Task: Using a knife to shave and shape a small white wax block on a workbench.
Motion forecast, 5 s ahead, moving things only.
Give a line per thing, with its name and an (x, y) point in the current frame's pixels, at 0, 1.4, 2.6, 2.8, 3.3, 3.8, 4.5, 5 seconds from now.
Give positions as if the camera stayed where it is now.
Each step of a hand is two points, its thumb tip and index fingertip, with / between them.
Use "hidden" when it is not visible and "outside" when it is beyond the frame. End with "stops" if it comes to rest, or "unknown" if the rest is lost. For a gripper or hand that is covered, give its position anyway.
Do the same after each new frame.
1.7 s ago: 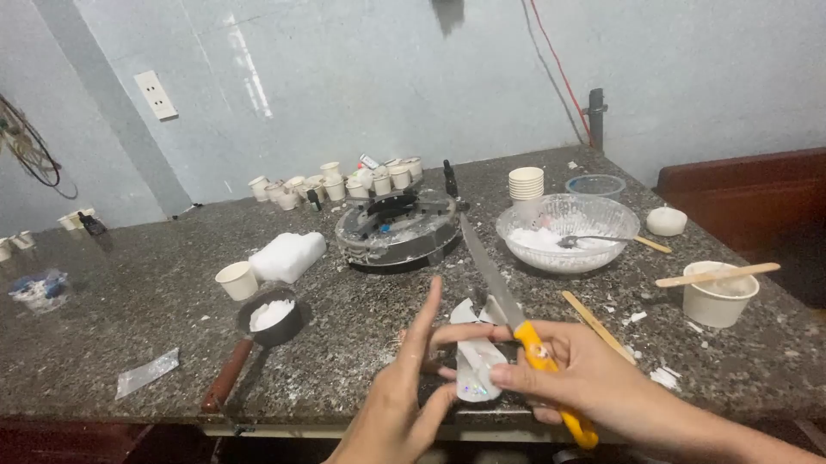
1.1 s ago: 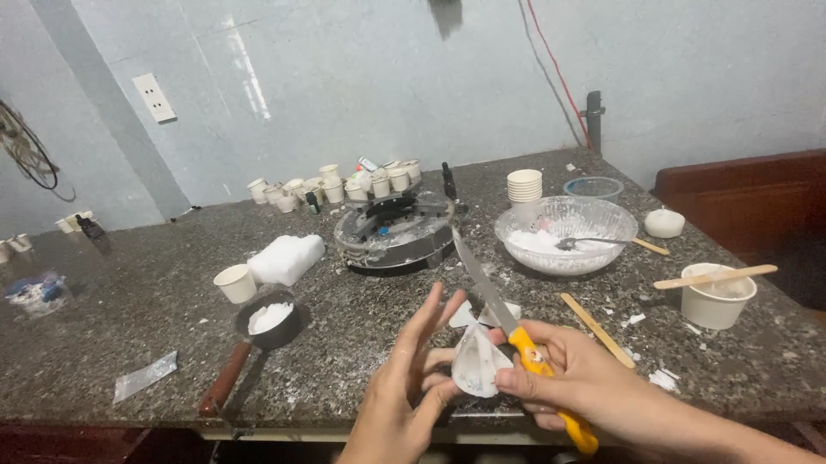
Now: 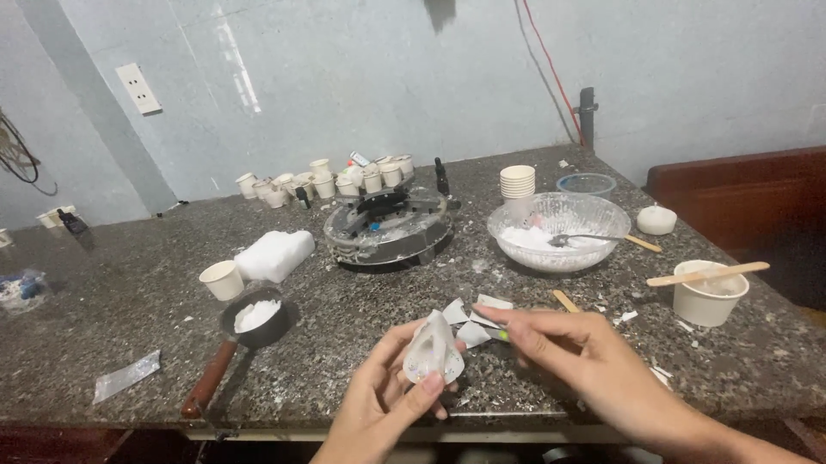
small white wax block: (432, 352) (444, 352) (448, 361) (449, 360) (451, 359) (437, 332) (432, 338) (432, 340)
knife with yellow handle: (497, 329) (487, 386) (491, 355) (491, 351) (492, 344) (503, 325) (486, 344) (482, 356)
left hand: (440, 379)/(440, 326) (448, 383)/(441, 311) (453, 378)/(449, 307) (459, 377)/(454, 306) (456, 380)/(457, 324) (428, 344)/(438, 315) (411, 339)/(427, 291) (420, 349)/(433, 302)
right hand: (508, 331)/(477, 309) (489, 396)/(453, 321) (500, 372)/(459, 324) (501, 369)/(460, 325) (495, 355)/(463, 319) (504, 325)/(482, 298) (495, 361)/(461, 326) (491, 365)/(451, 321)

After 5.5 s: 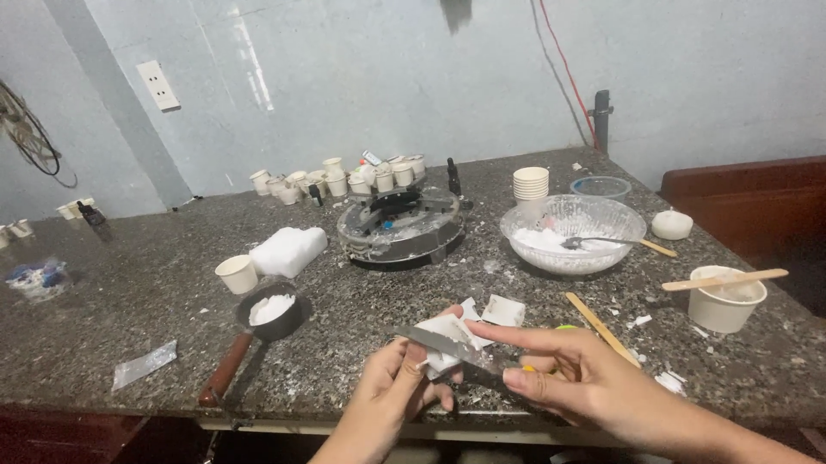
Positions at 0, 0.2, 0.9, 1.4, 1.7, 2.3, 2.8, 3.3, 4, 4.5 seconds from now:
small white wax block: (443, 343) (447, 347) (467, 373) (457, 321) (408, 302) (424, 240) (439, 286) (453, 314) (454, 322) (442, 296)
knife with yellow handle: (493, 366) (496, 375) (501, 357) (511, 305) (542, 275) (472, 244) (460, 277) (479, 316) (479, 309) (486, 300)
left hand: (425, 348)/(458, 317) (422, 356)/(454, 348) (436, 364)/(477, 373) (452, 339)/(450, 285) (401, 314)/(400, 281) (438, 269)/(409, 227) (446, 310)/(422, 273) (454, 341)/(427, 310) (458, 343)/(430, 310) (448, 318)/(429, 279)
right hand: (505, 378)/(466, 328) (505, 382)/(459, 318) (518, 377)/(469, 332) (523, 315)/(498, 271) (545, 285)/(523, 260) (464, 236)/(446, 234) (463, 295)/(444, 254) (477, 335)/(461, 268) (479, 323)/(461, 268) (486, 313)/(481, 259)

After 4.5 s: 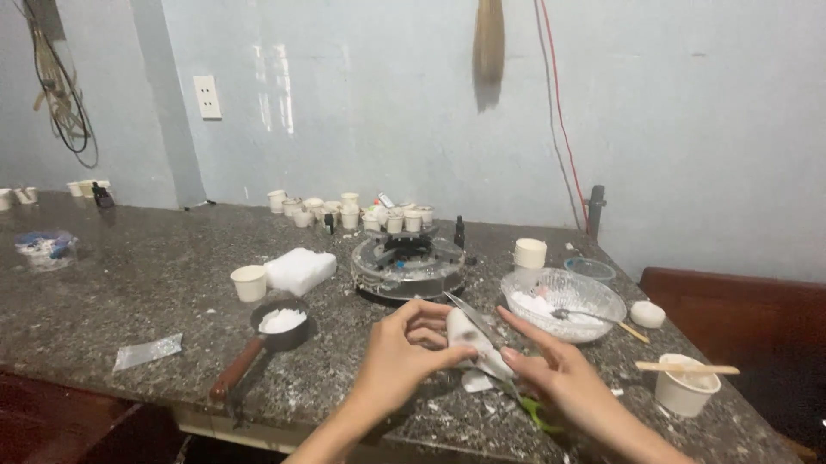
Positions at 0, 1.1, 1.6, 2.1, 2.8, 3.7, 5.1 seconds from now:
small white wax block: (467, 335) (495, 338) (495, 333) (478, 333) (474, 339) (457, 328) (461, 330)
knife with yellow handle: (501, 347) (544, 352) (550, 348) (543, 354) (519, 365) (489, 363) (498, 374)
left hand: (472, 354)/(456, 319) (490, 356)/(492, 326) (498, 365)/(485, 311) (482, 345)/(476, 312) (467, 352)/(480, 321) (457, 341)/(457, 313) (459, 351)/(458, 311)
right hand: (502, 357)/(499, 311) (509, 356)/(500, 314) (520, 341)/(501, 313) (549, 316)/(496, 320) (515, 353)/(491, 316) (497, 375)/(475, 336) (491, 384)/(481, 313)

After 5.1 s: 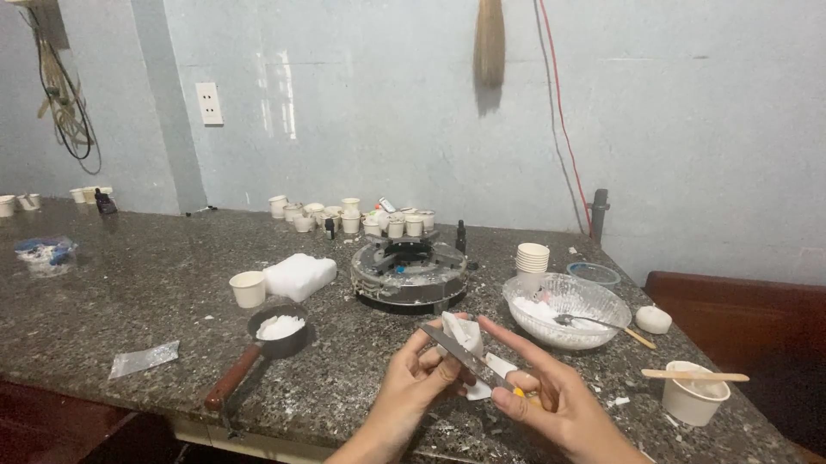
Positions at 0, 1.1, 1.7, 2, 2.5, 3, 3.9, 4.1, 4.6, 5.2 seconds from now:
small white wax block: (462, 336) (465, 339) (468, 339) (468, 340) (430, 323) (437, 328) (439, 344) (442, 344) (413, 315) (434, 311)
knife with yellow handle: (499, 382) (504, 378) (503, 374) (503, 374) (461, 345) (466, 347) (470, 345) (472, 342) (478, 331) (478, 340)
left hand: (460, 358)/(459, 317) (461, 359)/(467, 320) (462, 358)/(470, 330) (461, 359)/(472, 334) (426, 325)/(435, 335) (435, 330)/(450, 340) (434, 332)/(453, 342) (438, 335)/(456, 341) (433, 332)/(411, 300) (443, 342)/(425, 297)
right hand: (493, 392)/(482, 319) (493, 387)/(479, 322) (495, 384)/(481, 322) (497, 386)/(482, 326) (457, 355)/(447, 302) (465, 360)/(454, 306) (472, 364)/(456, 323) (475, 359)/(459, 323) (482, 350)/(468, 313) (475, 343)/(461, 317)

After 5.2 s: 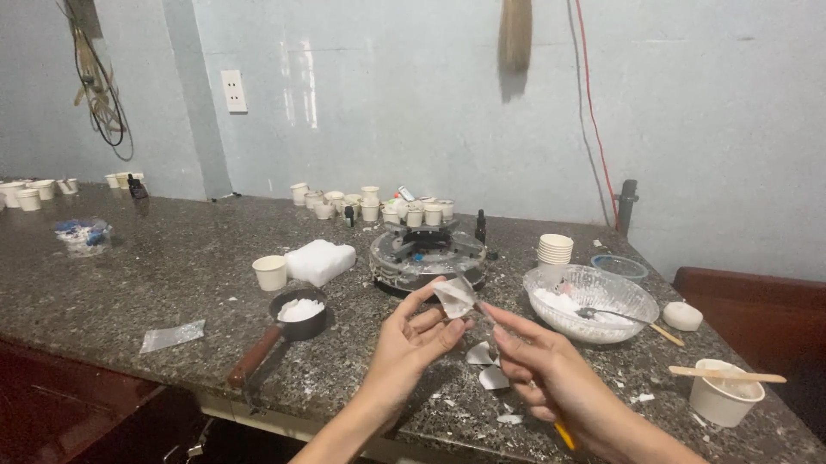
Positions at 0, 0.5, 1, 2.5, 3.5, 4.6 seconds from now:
small white wax block: (453, 298) (454, 303) (453, 326) (461, 317) stops
left hand: (462, 329)/(444, 283) (460, 324)/(443, 311) (478, 349)/(466, 296) (462, 334)/(454, 284) (469, 337)/(460, 289) (471, 337)/(461, 307)
right hand: (494, 331)/(481, 305) (497, 334)/(475, 311) (478, 343)/(468, 317) (494, 340)/(476, 306) (488, 349)/(473, 296) (495, 345)/(481, 309)

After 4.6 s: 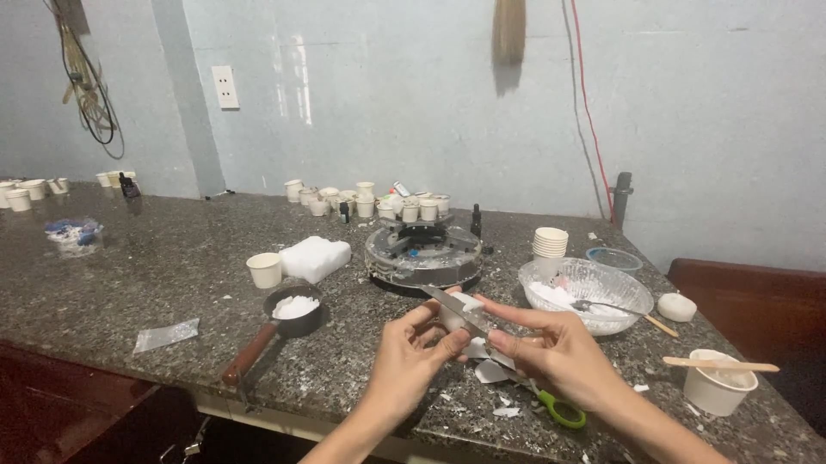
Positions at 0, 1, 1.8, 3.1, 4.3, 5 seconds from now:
small white wax block: (461, 313) (463, 319) (465, 323) (455, 315) (441, 303) (449, 304)
knife with yellow handle: (493, 330) (509, 312) (495, 321) (490, 328) (499, 317) (477, 349)
left hand: (467, 333)/(457, 303) (464, 328)/(462, 302) (444, 316)/(469, 305) (445, 317)/(468, 299) (425, 298)/(459, 300) (450, 327)/(466, 307)
right hand: (491, 341)/(477, 305) (507, 322)/(495, 289) (494, 333)/(480, 299) (494, 340)/(480, 300) (500, 326)/(489, 297) (477, 362)/(470, 292)

